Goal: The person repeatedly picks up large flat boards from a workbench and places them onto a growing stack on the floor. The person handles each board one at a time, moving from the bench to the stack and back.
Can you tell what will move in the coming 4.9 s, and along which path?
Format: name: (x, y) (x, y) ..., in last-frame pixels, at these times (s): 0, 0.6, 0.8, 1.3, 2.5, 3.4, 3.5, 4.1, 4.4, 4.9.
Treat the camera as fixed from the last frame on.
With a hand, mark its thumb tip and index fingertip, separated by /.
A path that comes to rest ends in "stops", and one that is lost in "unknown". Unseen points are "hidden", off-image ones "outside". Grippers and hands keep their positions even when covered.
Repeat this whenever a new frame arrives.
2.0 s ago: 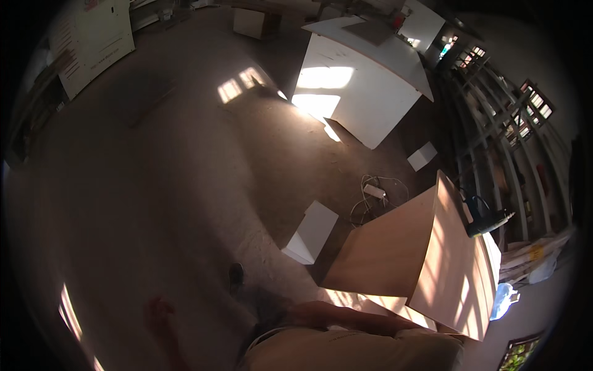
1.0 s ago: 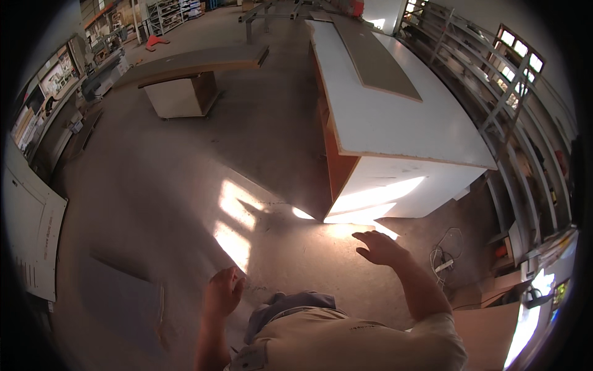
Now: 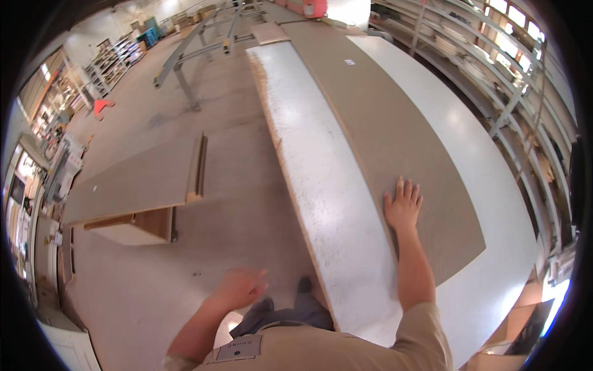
long grey-brown wood-grain board: (389, 130) (390, 177) (384, 190) (317, 152) (167, 189) (208, 173) (208, 170) (151, 171) (137, 174) (138, 186)
left hand: (265, 285)/(266, 273) (327, 189)/(327, 171) (314, 185)/(314, 167) (281, 191)/(300, 199) (129, 219)/(136, 219) (148, 237)/(157, 235) (144, 237)/(153, 236) (121, 214)/(125, 216) (115, 216)/(119, 220) (136, 218)/(140, 229)
right hand: (388, 195)/(403, 179) (431, 337)/(453, 321) (451, 207)/(462, 201) (379, 160)/(396, 142) (199, 136)/(207, 136) (404, 163)/(409, 176) (403, 165)/(408, 178) (287, 135)/(295, 133) (248, 144)/(254, 139) (240, 160)/(244, 151)

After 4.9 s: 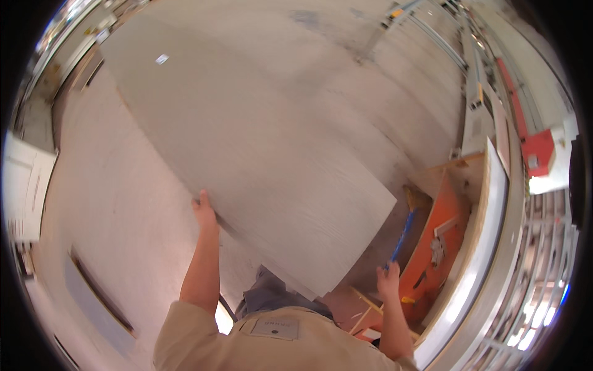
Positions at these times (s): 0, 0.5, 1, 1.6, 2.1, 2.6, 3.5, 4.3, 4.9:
long grey-brown wood-grain board: (241, 153) (258, 147) (277, 145) (266, 155) (319, 164) stops
long grey-brown wood-grain board: (511, 223) (511, 223) (511, 223) (511, 223) (511, 223) (484, 277) (443, 328) (422, 352) (402, 285)
left hand: (203, 190)/(198, 193) (202, 218)/(214, 210) (213, 244)/(227, 231) (212, 236)/(219, 224) (206, 199)/(189, 188) (434, 275)/(441, 264) (444, 295)/(452, 288) (401, 283)/(398, 276) (336, 283)/(340, 281)
right hand: (380, 268)/(390, 259) (369, 164)/(364, 166) (349, 163)/(337, 169) (323, 164)/(312, 163) (443, 263)/(453, 253) unknown

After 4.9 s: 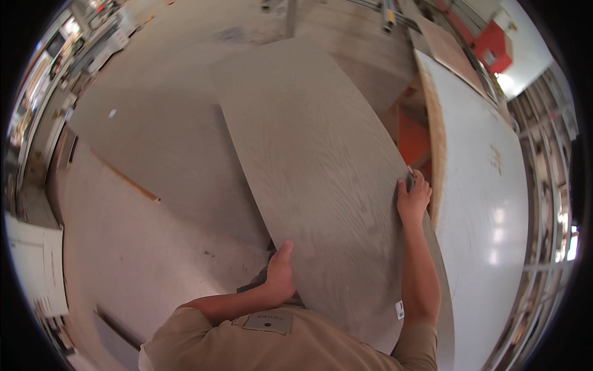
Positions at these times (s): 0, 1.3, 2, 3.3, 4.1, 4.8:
long grey-brown wood-grain board: (338, 218) (274, 204) (265, 200) (178, 157) hidden hidden
left hand: (288, 243)/(302, 244) (130, 197)/(138, 194) (240, 254)/(245, 247) (218, 192)/(202, 179) (323, 193)/(327, 177) (395, 238)/(393, 244)
right hand: (402, 184)/(417, 171) (403, 195)/(408, 178) (489, 246)/(484, 247) (366, 230)/(366, 211) (409, 238)/(428, 234) (426, 293)/(443, 287)

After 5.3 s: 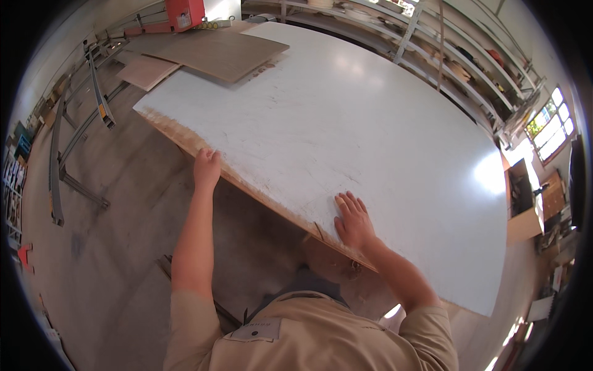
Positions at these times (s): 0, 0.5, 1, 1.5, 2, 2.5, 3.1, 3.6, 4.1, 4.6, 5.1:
long grey-brown wood-grain board: (208, 51) (208, 51) (208, 51) (271, 67) (282, 76) (291, 83) (310, 88) (447, 173) (445, 199) (423, 192) (406, 222)
left hand: (216, 151)/(211, 152) (229, 147)/(214, 140) (230, 151)/(213, 143) (230, 151)/(214, 143) (231, 150)/(214, 143) (230, 151)/(213, 144) (217, 161)/(204, 152) (202, 142)/(193, 141) (256, 142)/(248, 139) (284, 139)/(277, 137) (302, 149)/(295, 150)
right hand: (338, 219)/(338, 198) (338, 227)/(336, 206) (292, 150)/(284, 130) (271, 99)/(268, 85) (276, 93)/(277, 80) (275, 84)/(278, 71) (308, 112)/(314, 99) (397, 186)/(401, 169) (411, 149)/(418, 139) (388, 121)/(388, 116) (354, 142)/(362, 130)

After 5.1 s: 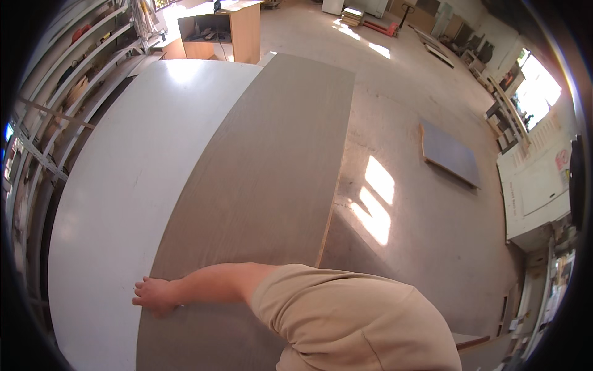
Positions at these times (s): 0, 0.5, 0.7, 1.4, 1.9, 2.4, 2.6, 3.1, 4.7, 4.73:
long grey-brown wood-grain board: (236, 255) (259, 270) (278, 315) outside outside outside outside outside outside outside
left hand: (186, 357)/(185, 356) outside/(221, 364) outside outside (437, 351)/(426, 351) (453, 345)/(447, 345) (452, 346)/(445, 346) (406, 354)/(392, 354) (418, 362)/(415, 360) (421, 362)/(418, 361)
right hand: (157, 313)/(140, 302) (202, 349)/(178, 340) (210, 336)/(188, 328) outside outside outside outside outside outside outside

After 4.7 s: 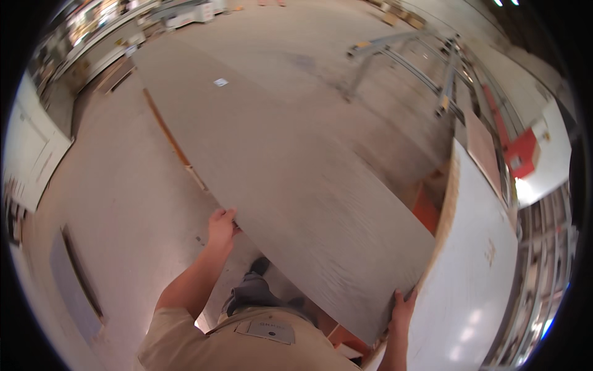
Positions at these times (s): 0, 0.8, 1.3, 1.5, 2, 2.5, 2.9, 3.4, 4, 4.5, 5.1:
long grey-brown wood-grain board: (273, 172) (228, 129) (224, 141) (228, 140) (229, 93) (229, 93) (229, 93) (229, 93) (229, 93) (182, 128) (175, 125)
left hand: (233, 208)/(234, 209) (188, 153)/(182, 155) (240, 195)/(231, 179) (241, 194)/(233, 179) (221, 252)/(219, 244) (135, 250)/(137, 254) (149, 253)/(152, 258) (111, 187)/(114, 189) (122, 97)/(128, 105) (135, 81)/(141, 84) (136, 79)/(142, 80)
right hand: (398, 291)/(416, 283) (329, 237)/(345, 223) (329, 262)/(338, 250) (325, 258)/(334, 247) (309, 218)/(314, 200) (180, 176)/(176, 158) (159, 153)/(158, 142) (145, 90)/(146, 86) (201, 39)/(205, 46) (190, 56)/(191, 66) (184, 53)/(183, 61)

